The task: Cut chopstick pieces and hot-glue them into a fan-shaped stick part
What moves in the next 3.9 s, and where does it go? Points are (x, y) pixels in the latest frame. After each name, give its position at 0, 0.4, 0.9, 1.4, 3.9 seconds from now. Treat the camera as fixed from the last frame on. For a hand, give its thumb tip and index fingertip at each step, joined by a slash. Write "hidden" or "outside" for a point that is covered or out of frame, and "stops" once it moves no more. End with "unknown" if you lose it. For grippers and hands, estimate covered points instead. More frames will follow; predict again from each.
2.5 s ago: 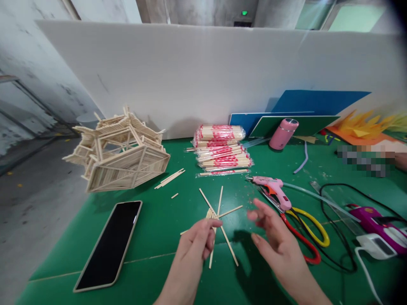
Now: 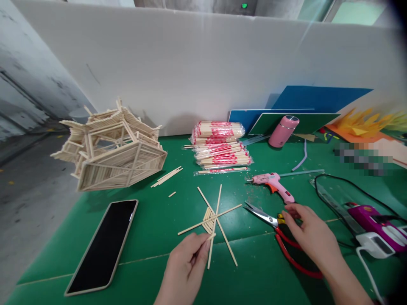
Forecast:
pink hot glue gun: (272, 182) (272, 182) (272, 179) (265, 188) (278, 185)
wooden chopstick: (207, 240) (203, 242) (200, 237) (216, 216) (149, 251)
left hand: (210, 244)/(217, 243) (208, 243)/(212, 253) (208, 235)/(213, 237) (232, 195)/(229, 203) (153, 211)/(163, 209)
right hand: (285, 214)/(285, 210) (292, 214)/(292, 208) (280, 193)/(280, 192) (278, 207)/(273, 200) (267, 207)/(265, 194)

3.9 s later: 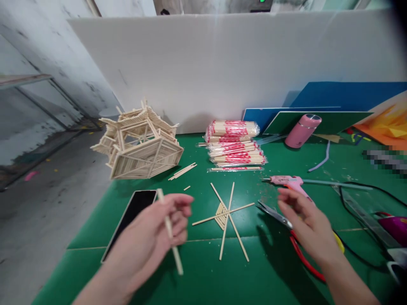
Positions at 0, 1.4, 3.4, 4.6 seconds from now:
scissors with red and yellow handles: (293, 230) (295, 227) hidden (284, 225)
wooden chopstick: (170, 231) hidden (225, 207) (190, 208)
right hand: (281, 204)/(279, 193) (308, 229)/(308, 216) unknown

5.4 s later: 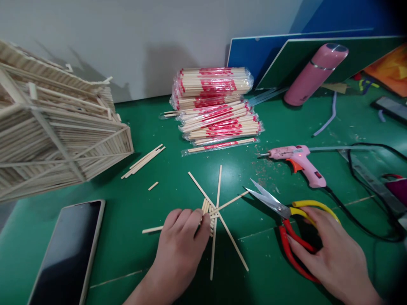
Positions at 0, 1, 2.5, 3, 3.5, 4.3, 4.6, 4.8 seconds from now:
scissors with red and yellow handles: (289, 216) (275, 268) (285, 292) (283, 289) (271, 269) (269, 260) stops
wooden chopstick: (160, 229) (206, 276) (220, 289) (225, 277) (185, 294) (185, 277) (184, 270) (183, 272)
left hand: (206, 223)/(210, 219) (226, 279)/(229, 264) (245, 299)/outside (247, 287)/outside (242, 272)/(246, 291) (240, 256)/(245, 282) (241, 251)/(246, 276) (238, 250)/(245, 277)
right hand: (293, 234)/(300, 210) (287, 300)/(277, 251) outside/(272, 291) outside/(279, 299) (277, 295)/(270, 263) (275, 280)/(270, 254) (276, 280)/(269, 258) (278, 280)/(268, 259)

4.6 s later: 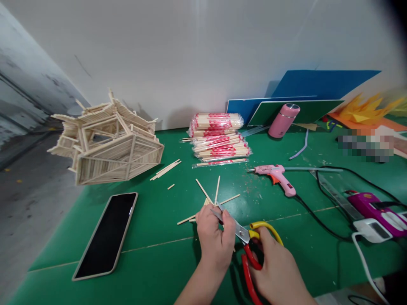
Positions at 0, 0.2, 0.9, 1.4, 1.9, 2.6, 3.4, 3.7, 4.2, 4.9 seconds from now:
scissors with red and yellow handles: (249, 239) (248, 238) (244, 237) (246, 237) (249, 229) (254, 229) (255, 235) (252, 232) (248, 238) (248, 240)
wooden chopstick: (193, 220) (193, 220) (185, 220) (191, 217) (191, 216) (191, 222) (215, 216) (212, 217) (195, 218) (192, 220)
left hand: (225, 213)/(228, 228) (224, 212)/(227, 228) (220, 212)/(223, 228) (225, 217)/(226, 235) (220, 220)/(224, 212) (226, 211)/(234, 217) (229, 214)/(236, 224) (227, 214)/(230, 220) (225, 217)/(226, 234) (226, 217)/(227, 234)
right hand: (254, 255)/(249, 239) (255, 255)/(248, 239) (248, 251)/(244, 236) (246, 246)/(249, 234) (245, 241)/(248, 228) (246, 244)/(252, 231) (253, 251)/(255, 243) (249, 245)/(252, 235) (242, 249)/(250, 237) (248, 256)/(249, 239)

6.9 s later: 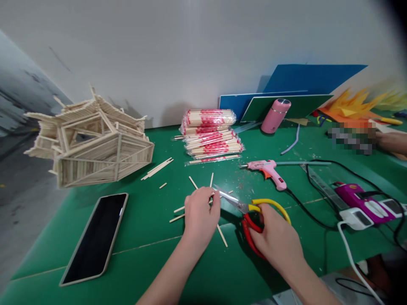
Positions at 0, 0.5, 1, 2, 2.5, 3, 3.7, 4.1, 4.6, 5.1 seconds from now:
scissors with red and yellow handles: (249, 212) (259, 195) stops
pink hot glue gun: (268, 169) (268, 169) (268, 169) (268, 169) (267, 168) (276, 160) (246, 206) (244, 211) (243, 212) (240, 213)
wooden chopstick: (184, 208) (157, 205) (168, 209) stops
left hand: (216, 192)/(216, 202) (183, 195)/(185, 188) (181, 197)/(184, 190) (211, 221)/(211, 229) (204, 224)/(210, 225) (209, 235)/(216, 230) (212, 242)/(219, 236) (213, 242)/(219, 238) (214, 242)/(219, 237) (214, 242)/(219, 234)
right hand: (252, 221)/(256, 211) (265, 207)/(270, 197) (222, 201)/(220, 202) (217, 231)/(207, 222) (271, 181)/(276, 170) (274, 172)/(276, 168) (247, 229)/(240, 213) (245, 235)/(238, 220) (244, 235)/(237, 217) (243, 232)/(237, 226)

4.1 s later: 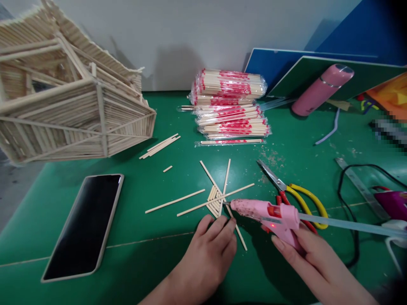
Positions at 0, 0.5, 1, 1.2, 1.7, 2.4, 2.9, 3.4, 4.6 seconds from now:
pink hot glue gun: (277, 216) (275, 216) (273, 219) (273, 218) (272, 218) (272, 215) (275, 216) (273, 216) (292, 195)
left hand: (233, 249)/(238, 240) (235, 249)/(239, 240) (234, 247)/(238, 236) (234, 247)/(238, 235) (234, 246)/(238, 235) (235, 246)/(238, 236) (235, 246)/(237, 236) (234, 245)/(237, 236) (225, 205)/(228, 207)
right hand: (277, 246)/(266, 224) (274, 244)/(264, 220) (279, 245)/(266, 233) (280, 247)/(268, 233) (275, 245)/(265, 230) (274, 243)/(264, 223) (276, 243)/(265, 223) (276, 244)/(263, 222) (288, 213)/(282, 209)

